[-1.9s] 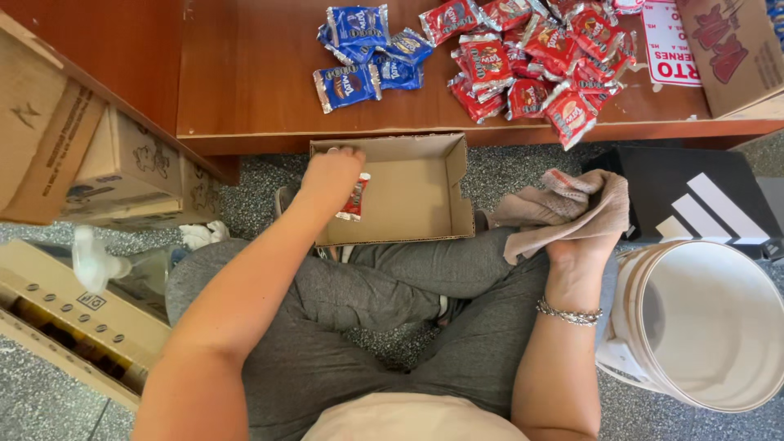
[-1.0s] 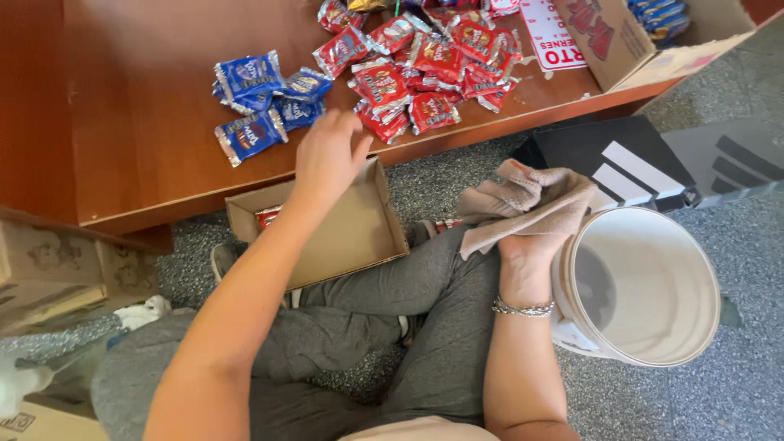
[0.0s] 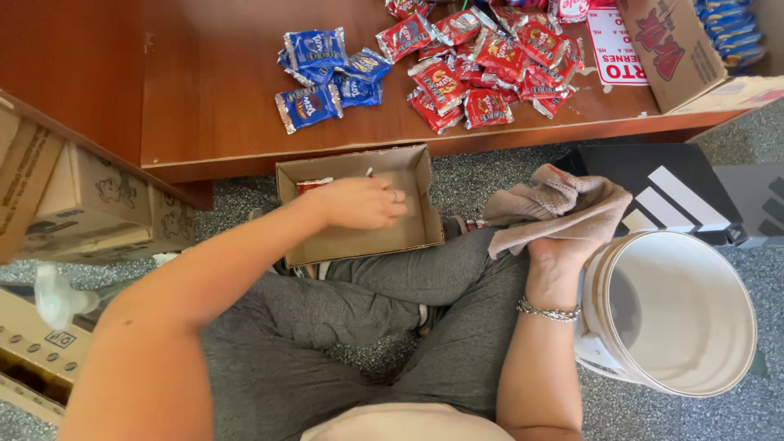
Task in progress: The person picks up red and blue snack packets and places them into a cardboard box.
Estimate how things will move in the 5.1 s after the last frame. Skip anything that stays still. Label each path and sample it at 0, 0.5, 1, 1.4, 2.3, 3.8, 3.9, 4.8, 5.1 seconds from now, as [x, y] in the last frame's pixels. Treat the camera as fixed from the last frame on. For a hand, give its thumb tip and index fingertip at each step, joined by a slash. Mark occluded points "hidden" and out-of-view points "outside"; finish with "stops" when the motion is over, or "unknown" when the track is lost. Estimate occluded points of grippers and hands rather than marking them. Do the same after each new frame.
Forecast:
beige cleaning cloth: [560, 211] [545, 201] [562, 197] [561, 196] [484, 215] [500, 198] [515, 196] [519, 197] [506, 202]
red snack packet: [370, 175] [349, 188] hidden hidden [342, 190] stops
red snack packet: [439, 82] [439, 82] [439, 82] [443, 83] [453, 184] hidden hidden hidden [313, 233]
red snack packet: [434, 113] [434, 113] [434, 113] [434, 113] [434, 113] [434, 113] [434, 113] [372, 215] [349, 235]
left hand: [389, 215]/[379, 219] [371, 214]/[373, 213] [382, 198]/[376, 199] [438, 54]/[416, 43] [431, 184]/[431, 178] [334, 212]/[334, 213] [372, 198]/[364, 197] [373, 238]/[380, 189] [337, 235]/[354, 206]
right hand: [596, 172]/[571, 197] [583, 164]/[558, 192] [594, 178]/[574, 196] [583, 178]/[579, 191] [486, 162]/[464, 173] [515, 153]/[495, 165] [527, 152]/[504, 162] [538, 165]/[504, 168] [533, 167]/[499, 167]

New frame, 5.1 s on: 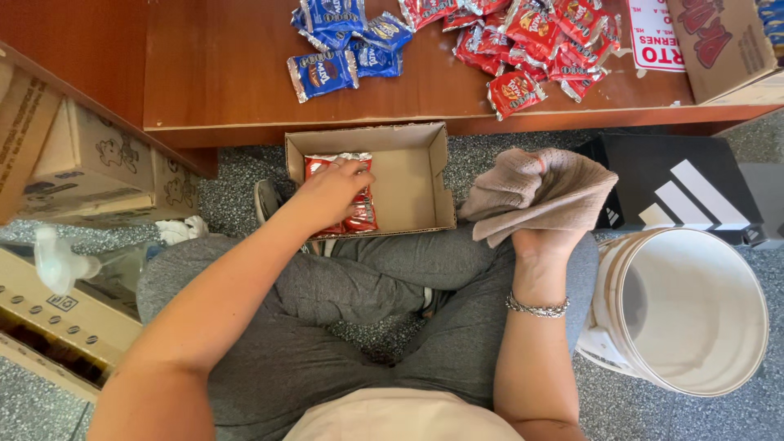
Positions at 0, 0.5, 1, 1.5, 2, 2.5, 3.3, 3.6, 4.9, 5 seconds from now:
beige cleaning cloth: [539, 194] [539, 192] [396, 224] [421, 268] [430, 288] [414, 289] [398, 278] stops
red snack packet: [492, 209] [492, 209] [492, 209] [492, 209] [493, 205] [508, 179] [422, 165] [368, 201] [407, 198] [409, 203]
left hand: [348, 213]/[367, 184] [374, 209]/[393, 204] [388, 234]/[387, 201] [423, 295]/[409, 288] [419, 319]/[408, 304] [416, 322]/[392, 300] [416, 245]/[418, 244] [368, 182]/[378, 181] [380, 188]/[383, 201] [389, 196]/[388, 210]
right hand: [566, 157]/[528, 154] [591, 161]/[550, 151] [522, 151]/[517, 148] [518, 223]/[528, 223] [490, 222]/[520, 226] [501, 181]/[520, 182] [422, 186]/[433, 178] [375, 229]/[368, 222] [444, 171]/[436, 161] [444, 173]/[432, 164]

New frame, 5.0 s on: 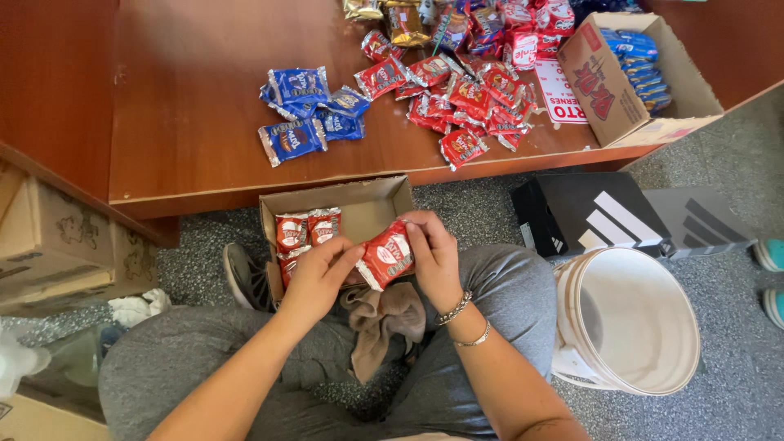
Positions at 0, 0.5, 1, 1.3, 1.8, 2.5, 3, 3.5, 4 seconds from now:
red snack packet: [386, 255] [401, 255] [400, 255] [373, 229] [391, 225] [293, 239] stops
red snack packet: [463, 147] [463, 147] [463, 147] [463, 147] [463, 147] [463, 147] [457, 147] [430, 161] [356, 240]
left hand: [365, 251]/[365, 264] [377, 264]/[374, 282] [377, 265]/[374, 283] [342, 243]/[347, 261] [389, 303]/[380, 308] [396, 354]/[384, 348] [399, 347]/[390, 345] [394, 303]/[396, 297] [362, 254]/[349, 222]
right hand: [412, 225]/[400, 218] [412, 220]/[410, 220] [412, 218]/[413, 217] [463, 196]/[454, 196] [392, 231]/[400, 222] [291, 241]/[320, 237] [443, 148]/[472, 138] [425, 176]/[442, 157] [373, 224]/[374, 207]

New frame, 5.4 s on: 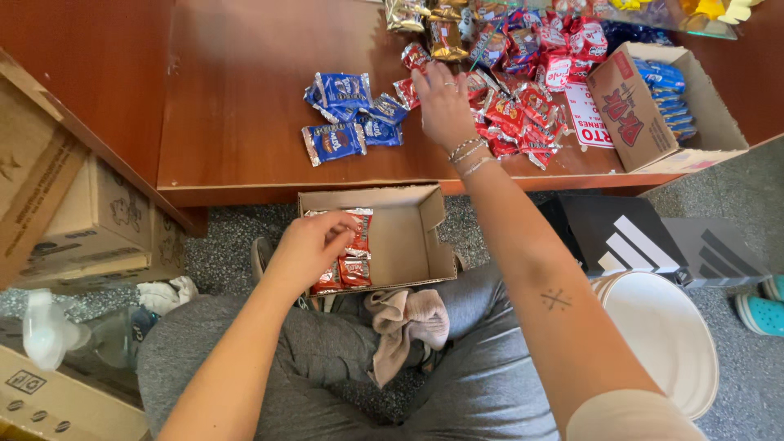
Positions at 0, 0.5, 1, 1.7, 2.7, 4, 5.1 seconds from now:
red snack packet: [409, 92] [370, 190] [329, 276] [321, 277] stops
red snack packet: [475, 83] [475, 83] [475, 83] [475, 83] [400, 181] hidden [358, 274]
red snack packet: hidden [440, 102] [440, 102] [440, 102] [440, 102] [440, 102] [425, 90]
left hand: [350, 235]/[356, 232] [321, 213]/[324, 205] [315, 212]/[321, 207] [324, 218]/[330, 214] [320, 213]/[329, 208] [368, 268]/[373, 270] [328, 223]/[341, 217]
right hand: [435, 103]/[416, 72] [382, 195]/[362, 164] [351, 280]/[361, 269] [327, 289]/[339, 278] [410, 189]/[404, 171] [357, 231]/[360, 223] [429, 106]/[438, 75]

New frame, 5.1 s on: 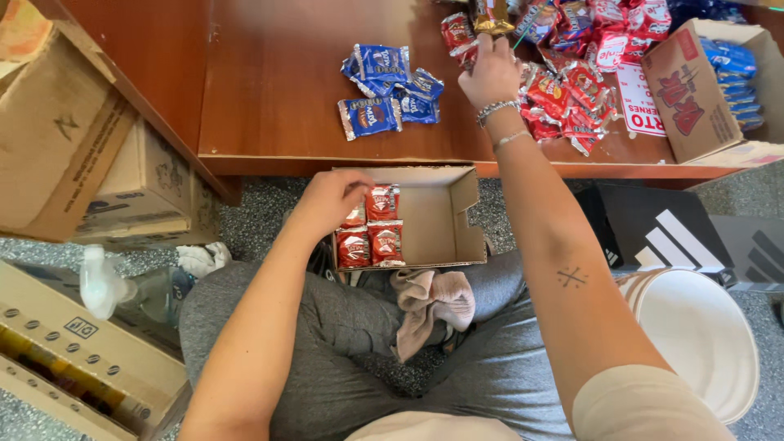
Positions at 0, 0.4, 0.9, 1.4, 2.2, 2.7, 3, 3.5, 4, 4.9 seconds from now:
red snack packet: [468, 56] [392, 176] [370, 201] [358, 203] stops
red snack packet: hidden hidden hidden hidden [431, 197] [386, 205] stops
red snack packet: hidden hidden hidden hidden hidden [498, 103] [500, 95] [460, 107] [373, 238] [354, 248]
left hand: [361, 189]/[374, 184] [392, 183]/[388, 163] [339, 156]/[333, 155] [346, 178]/[348, 174] [351, 177]/[353, 173] [357, 179]/[357, 174] [371, 188]/[374, 183] [375, 182]/[374, 172] [375, 205]/[374, 197] [474, 417]/[459, 415]
right hand: [470, 75]/[482, 40] [409, 196]/[401, 140] [376, 202]/[385, 201] [364, 198]/[376, 197] [410, 204]/[415, 184] [400, 205]/[403, 193] [488, 98]/[502, 88] [453, 135]/[468, 86] [377, 240]/[385, 222] [298, 370]/[282, 366]

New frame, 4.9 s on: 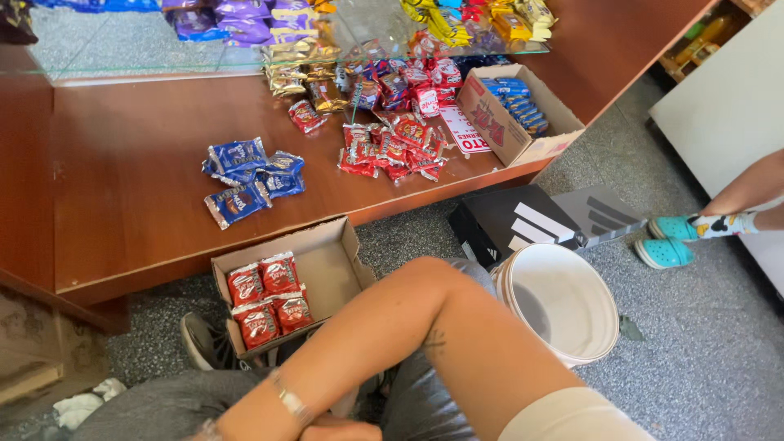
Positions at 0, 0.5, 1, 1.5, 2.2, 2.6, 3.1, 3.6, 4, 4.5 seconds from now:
red snack packet: hidden hidden [345, 158] [293, 244] [292, 306] stops
red snack packet: hidden hidden hidden [353, 138] [353, 138] [361, 136] [275, 220] [261, 281] [242, 278] [241, 280]
left hand: [407, 432]/[398, 438] [341, 250]/[340, 259] [308, 230]/[308, 224] [300, 259]/[290, 247] [265, 279]/[267, 274] [272, 277]/[275, 271] [282, 239]/[272, 225] [229, 275]/[231, 262] [220, 268]/[221, 250] [222, 255]/[224, 244]
right hand: outside [412, 137]/[418, 104] [358, 173]/[341, 125] [300, 242]/[303, 237] [317, 256]/[324, 258] [379, 158]/[356, 126] [276, 205]/[285, 193] [271, 289]/[281, 280] [253, 286]/[274, 276] [353, 169]/[356, 145]

